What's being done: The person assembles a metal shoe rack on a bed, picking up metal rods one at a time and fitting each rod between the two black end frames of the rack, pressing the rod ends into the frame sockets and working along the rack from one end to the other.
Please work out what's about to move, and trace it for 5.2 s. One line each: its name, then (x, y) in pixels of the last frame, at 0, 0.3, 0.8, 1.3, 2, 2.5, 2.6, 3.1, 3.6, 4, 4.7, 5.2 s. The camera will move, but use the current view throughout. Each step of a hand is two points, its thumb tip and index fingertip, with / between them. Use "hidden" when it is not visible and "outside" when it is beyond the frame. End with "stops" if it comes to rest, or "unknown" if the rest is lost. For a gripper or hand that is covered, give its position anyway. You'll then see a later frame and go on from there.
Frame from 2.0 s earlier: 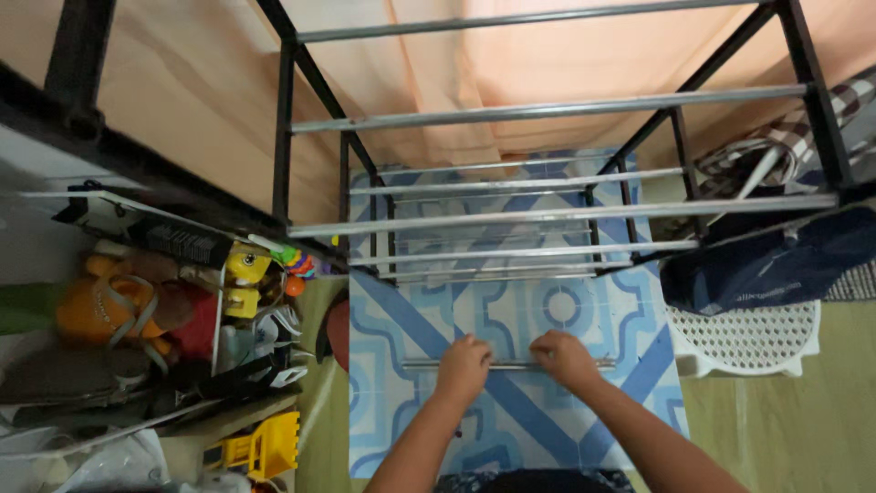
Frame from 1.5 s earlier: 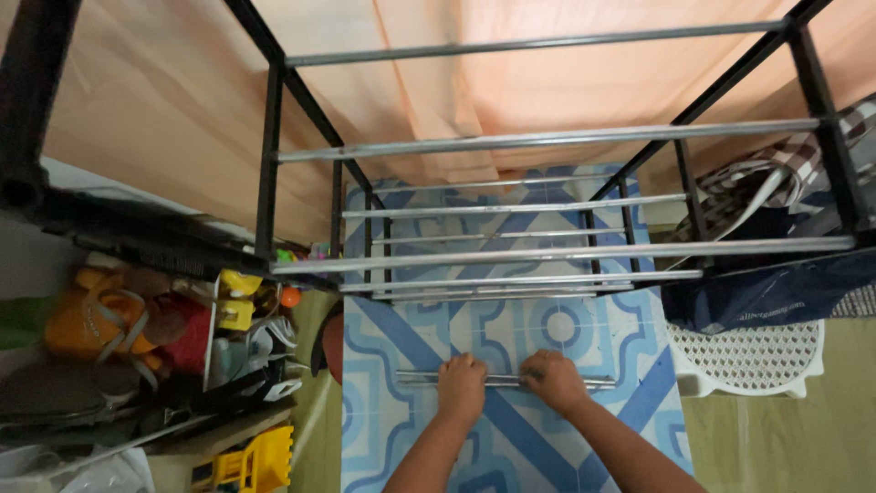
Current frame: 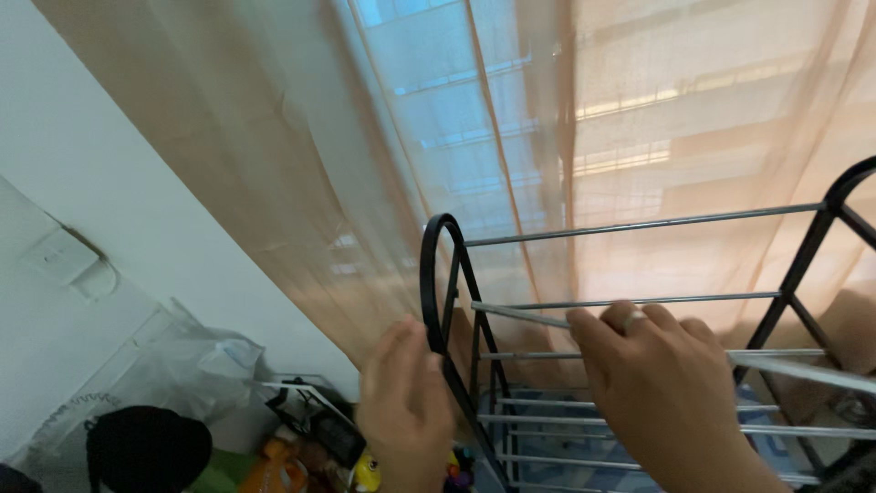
silver metal rod: (684, 346) (645, 293) (641, 299) (645, 269) (690, 220) (622, 266) (629, 266) (689, 264) (671, 268) (664, 262) (665, 279) (661, 280)
black-framed metal shoe rack: (643, 370) (643, 370) (602, 357) (609, 357) (640, 358) (648, 369) (642, 361) (631, 371) stops
left hand: (428, 359)/(414, 330) (436, 311)/(437, 298) (444, 301)/(447, 292) (441, 303)/(445, 295) (440, 306)/(442, 297) (437, 318)/(439, 297) (440, 308)/(438, 296) (444, 302)/(449, 297) (444, 301)/(448, 293) (444, 302)/(448, 296) (443, 305)/(448, 300) (428, 307)/(432, 295)
right hand: (587, 343)/(576, 313) (562, 304)/(542, 286) (542, 310)/(531, 292) (549, 298)/(534, 287) (518, 284)/(514, 289) (464, 332)/(459, 319) (477, 314)/(472, 304) (532, 292)/(503, 277) (494, 295)/(484, 299) (485, 291)/(480, 296) (471, 298)/(473, 308) (478, 305)/(472, 273)

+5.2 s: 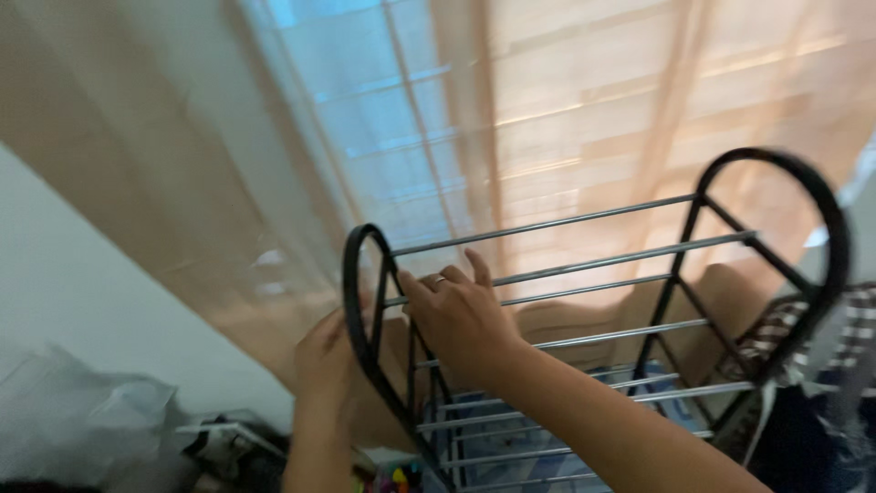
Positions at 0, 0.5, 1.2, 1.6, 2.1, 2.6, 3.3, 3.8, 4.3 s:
silver metal rod: (568, 268) (600, 275) (574, 266) (574, 260) (587, 262) (577, 261) (571, 267) (572, 271) (562, 272)
black-framed metal shoe rack: (554, 349) (600, 367) (583, 358) (598, 356) (602, 355) (601, 359) (596, 360) (582, 360) (572, 359)
left hand: (363, 315)/(365, 303) (588, 333)/(575, 300) (769, 247)/(776, 243) (752, 245)/(778, 229) (763, 255)/(786, 241) (755, 243)/(768, 242) (762, 248)/(789, 232) (773, 253)/(797, 236) (777, 249)/(801, 238)
right hand: (411, 307)/(403, 276) (673, 268)/(678, 224) (792, 213)/(767, 248) (786, 209)/(789, 237) (777, 213)/(793, 232) (794, 208)/(800, 235) (804, 209)/(811, 242) (796, 210)/(802, 240) (786, 216)/(789, 249)

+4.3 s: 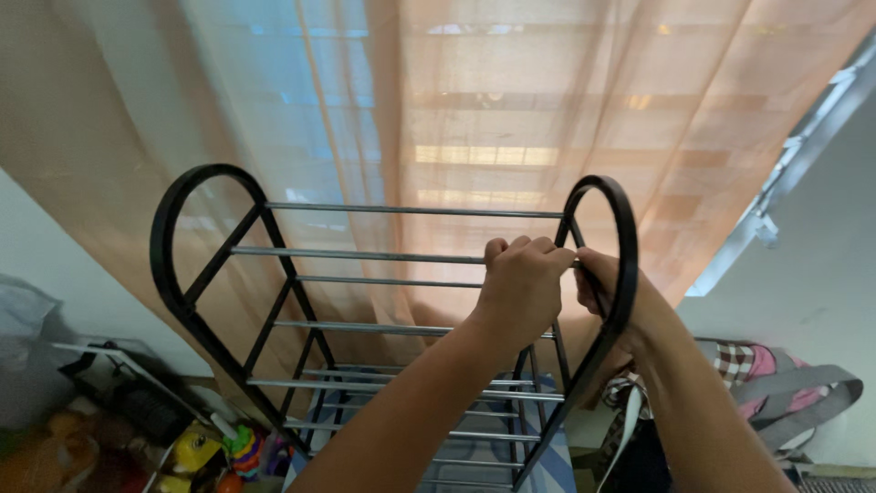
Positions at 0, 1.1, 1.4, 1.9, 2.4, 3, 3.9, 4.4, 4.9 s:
silver metal rod: (407, 257) (415, 254) (328, 261) stops
silver metal rod: hidden hidden hidden hidden outside outside outside (279, 466) (155, 386)
black-framed metal shoe rack: (411, 340) (419, 335) (429, 337) (421, 336) stops
left hand: (549, 273)/(570, 268) (513, 265)/(520, 266) (412, 281)/(411, 246) (137, 253)/(195, 239) (102, 291)/(165, 244) outside outside (247, 429)/(244, 421) (161, 344)/(166, 327)
right hand: (585, 250)/(580, 279) (582, 243)/(584, 273) (605, 241)/(602, 269) (615, 288)/(586, 268) (532, 374)/(534, 350) outside outside (326, 472)/(322, 435) (247, 351)/(233, 334)

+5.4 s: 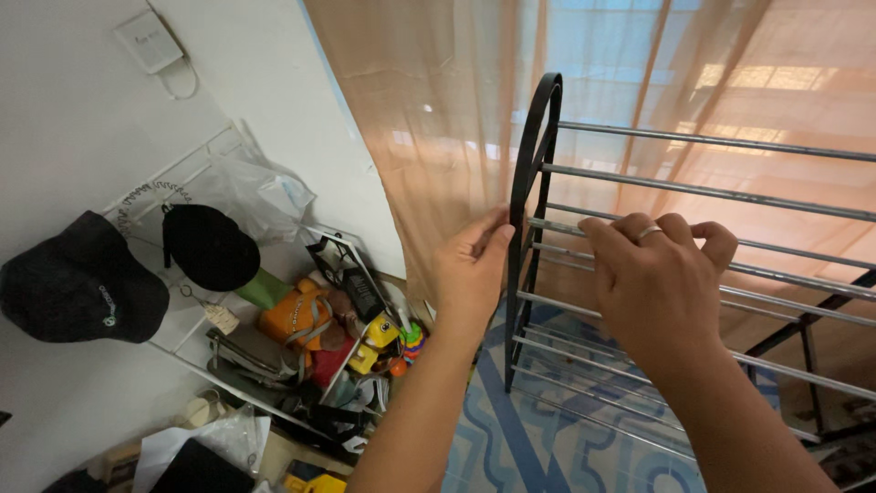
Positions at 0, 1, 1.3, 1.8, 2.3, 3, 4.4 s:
silver metal rod: (719, 263) (702, 246) (700, 254) (697, 242) (710, 248) (726, 259) (870, 293)
black-framed metal shoe rack: (691, 288) (685, 282) (684, 280) (681, 274) (688, 273) (700, 279) (796, 306)
left hand: (506, 229)/(504, 209) (512, 226)/(512, 211) (512, 227)/(515, 214) (520, 220)/(519, 208) (520, 219)/(522, 195) (523, 224)/(522, 198) outside
right hand: (603, 247)/(591, 233) (589, 241)/(582, 220) (565, 235)/(562, 217) (562, 232)/(570, 222) (545, 220)/(568, 229) (551, 231)/(582, 235) outside

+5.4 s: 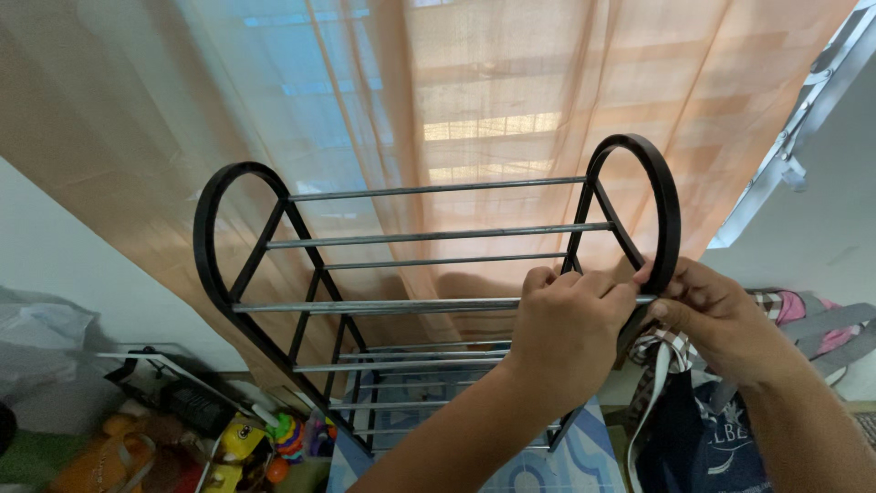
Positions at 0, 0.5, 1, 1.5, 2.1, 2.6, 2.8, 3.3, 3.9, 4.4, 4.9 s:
black-framed metal shoe rack: (445, 315) (443, 315) (444, 315) (441, 315) (447, 317) (431, 327) (432, 330) (441, 326) (462, 320) (466, 309) (464, 302)
left hand: (612, 312)/(622, 301) (615, 307)/(610, 309) (612, 312)/(612, 316) (618, 306)/(616, 308) (548, 340)/(558, 309) (221, 344)/(219, 300) (228, 344)/(230, 301) (242, 400)/(234, 362) (331, 434)/(318, 405) (344, 417)/(334, 389) (344, 402)/(334, 379)
right hand: (654, 307)/(639, 283) (653, 308)/(658, 276) (649, 307)/(661, 290) (642, 317)/(661, 279) (641, 310)/(654, 272) (638, 321)/(647, 287) (634, 323)/(646, 289) (673, 404)/(656, 345) (590, 432)/(601, 407) (584, 417)/(602, 388) (578, 405)/(589, 376)

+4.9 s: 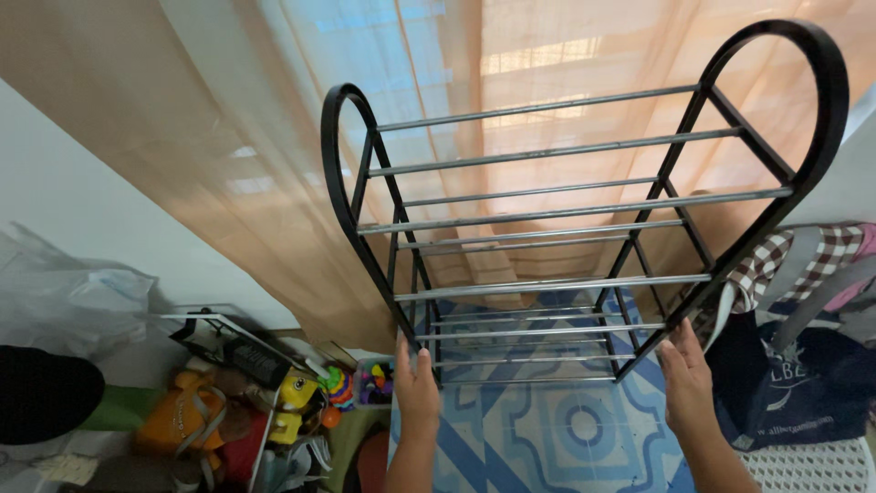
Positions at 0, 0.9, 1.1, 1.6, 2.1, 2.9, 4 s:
silver metal rod: (572, 212) (572, 212) (551, 214) (550, 206) (551, 210) (556, 208) (553, 202)
black-framed metal shoe rack: (541, 244) (535, 249) (524, 248) (511, 246) (511, 251) (513, 247) (514, 239)
left hand: (423, 348)/(408, 327) (357, 258)/(334, 226) (344, 239)/(331, 215) (354, 235)/(349, 210) (353, 236)/(351, 213) (344, 226)/(358, 215) (349, 225)/(361, 217)
right hand: (667, 345)/(676, 315) (419, 309)/(400, 269) (383, 263)/(356, 238) (372, 240)/(370, 225) (367, 240)/(375, 232) (369, 243)/(366, 210) (347, 246)/(369, 230)

